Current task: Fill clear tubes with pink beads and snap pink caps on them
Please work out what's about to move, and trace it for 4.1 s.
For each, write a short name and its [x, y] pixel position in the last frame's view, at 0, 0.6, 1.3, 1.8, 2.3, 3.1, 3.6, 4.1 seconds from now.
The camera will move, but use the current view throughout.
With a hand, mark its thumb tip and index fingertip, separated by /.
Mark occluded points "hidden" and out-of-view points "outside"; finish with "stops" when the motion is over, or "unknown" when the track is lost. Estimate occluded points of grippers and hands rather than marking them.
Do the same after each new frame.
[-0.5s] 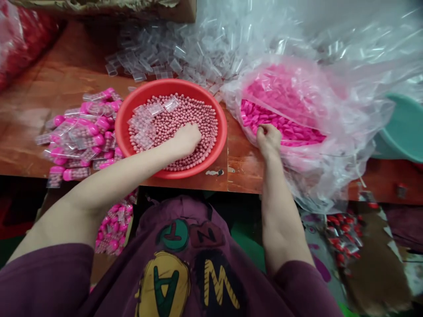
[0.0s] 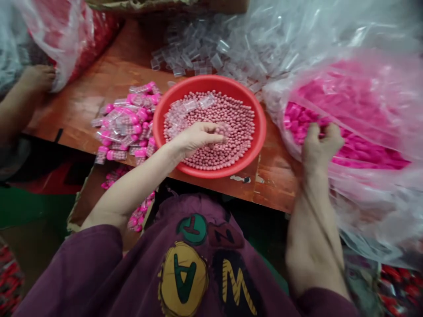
clear plastic tube: [220, 133] [210, 141] [206, 146] [207, 143] [208, 143] [208, 139] [205, 139] [206, 134]
pink flip cap: [323, 132] [221, 127] [217, 138] [216, 133] [218, 132] [214, 132] [212, 135] [210, 127]
left hand: [224, 141]/[223, 138] [209, 130]/[217, 134] [210, 132]/[211, 141] [209, 132]/[213, 137] [211, 137]/[214, 137] [216, 137]/[214, 137] [218, 135]/[214, 136] [217, 134]/[214, 132]
right hand: [309, 128]/[310, 129] [220, 127]/[222, 121] [218, 139]/[216, 134] [220, 133]/[217, 130] [222, 131]/[218, 129] [220, 133]/[216, 129] [217, 141]/[209, 136] [215, 137]/[218, 127]

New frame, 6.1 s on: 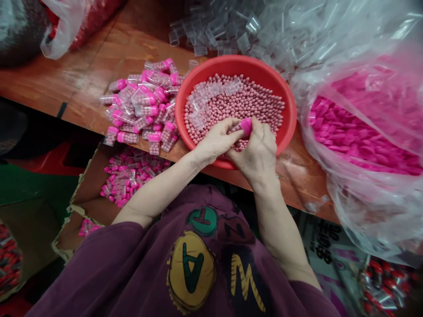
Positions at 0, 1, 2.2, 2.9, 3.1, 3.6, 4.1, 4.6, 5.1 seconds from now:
clear plastic tube: hidden hidden hidden [268, 121] [261, 135] [256, 143] [247, 142] [242, 141] [243, 139]
pink flip cap: hidden hidden hidden hidden [366, 139] [279, 158] [281, 160] [286, 164] [286, 164]
left hand: [247, 130]/[247, 126] [250, 135]/[249, 134] [229, 125]/[230, 130] [272, 131]/[270, 124] [266, 131]/[268, 133] [258, 142]/[265, 137] [258, 119]/[261, 139] [251, 125]/[246, 135] [247, 121]/[249, 130]
right hand: [225, 141]/[245, 117] [232, 143]/[239, 130] [265, 135]/[263, 126] [316, 127]/[318, 125] [306, 128]/[304, 125] [284, 162]/[283, 156] [252, 148]/[248, 134] [246, 144]/[249, 137] [253, 132]/[255, 130]

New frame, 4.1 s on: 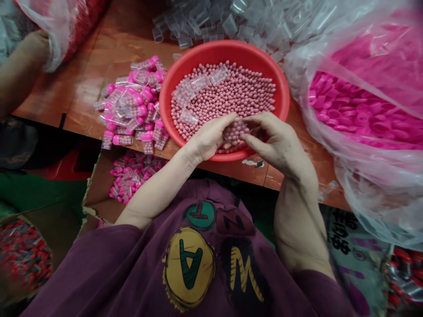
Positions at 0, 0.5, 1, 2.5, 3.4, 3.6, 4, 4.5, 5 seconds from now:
clear plastic tube: [235, 131] [230, 131] [231, 128] [228, 129] [228, 125] [232, 126] [241, 122] [237, 125] [234, 126]
pink flip cap: [277, 146] [277, 149] [277, 149] [277, 149] [277, 149] [276, 145] [252, 111] [236, 113] [243, 118]
left hand: [242, 105]/[248, 126] [237, 113]/[233, 124] [233, 110]/[236, 118] [239, 101]/[234, 118] [235, 111]/[235, 108] [239, 114]/[237, 110] [244, 125]/[244, 116] [248, 119]/[244, 120] [255, 122]/[248, 120]
right hand: [239, 137]/[235, 123] [232, 133]/[237, 125] [236, 120]/[242, 118] [230, 137]/[236, 130] [295, 140]/[294, 136] [276, 151]/[277, 147] [261, 124]/[267, 119] [248, 120]/[243, 122] [254, 123]/[265, 106]

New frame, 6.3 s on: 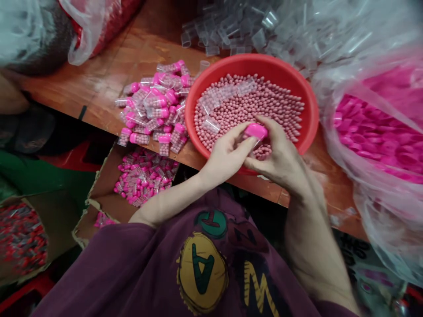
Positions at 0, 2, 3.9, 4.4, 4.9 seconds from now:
clear plastic tube: hidden [268, 131] [252, 129] [249, 131] [260, 139]
left hand: [265, 132]/[259, 129] [278, 130]/[279, 126] [260, 132]/[257, 124] [254, 137]/[256, 124] [265, 140]/[267, 134]

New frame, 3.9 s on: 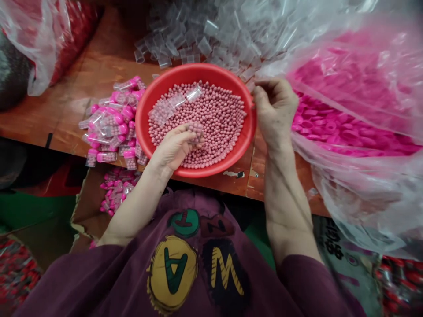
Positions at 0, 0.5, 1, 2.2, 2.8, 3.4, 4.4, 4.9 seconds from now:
clear plastic tube: [196, 133] [193, 135] [203, 141] [201, 146] [202, 136] [199, 136] [199, 140] [198, 137]
pink flip cap: hidden hidden hidden [198, 132] [209, 117] [212, 114] [209, 120] [200, 127]
left hand: [201, 135]/[200, 128] [198, 140]/[199, 127] [205, 141]/[208, 135] [203, 146]/[202, 148] [196, 148]/[213, 125] [203, 148]/[206, 129] [205, 142]/[205, 139] [210, 133]/[206, 138]

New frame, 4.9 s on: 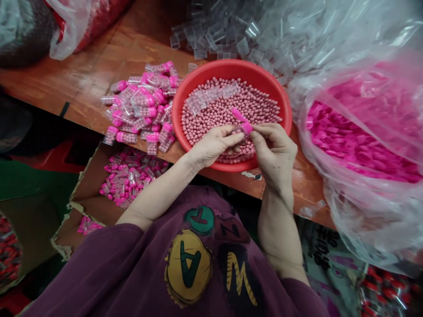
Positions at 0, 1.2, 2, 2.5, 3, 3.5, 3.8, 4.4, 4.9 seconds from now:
clear plastic tube: [239, 133] [238, 137] [243, 143] [240, 144] [142, 135] hidden hidden hidden hidden
pink flip cap: [244, 123] [245, 127] [250, 131] [245, 136] [153, 135] hidden hidden hidden hidden
clear plastic tube: hidden hidden hidden hidden [201, 102] [197, 117] [225, 112] [247, 119] [265, 125]
left hand: [256, 131]/[248, 135] [253, 127]/[245, 136] [250, 134]/[251, 146] [242, 133]/[248, 139] [146, 131]/[150, 134] [182, 121]/[182, 109] [233, 117]/[229, 113] [238, 132]/[237, 136] [263, 135]/[266, 128]
right hand: [250, 131]/[247, 131] [224, 145]/[247, 122] [231, 147]/[247, 123] [232, 140]/[240, 136] [208, 111]/[203, 104] [211, 122]/[201, 114] [229, 127]/[222, 108] [326, 154]/[318, 148] [330, 125]/[327, 131]

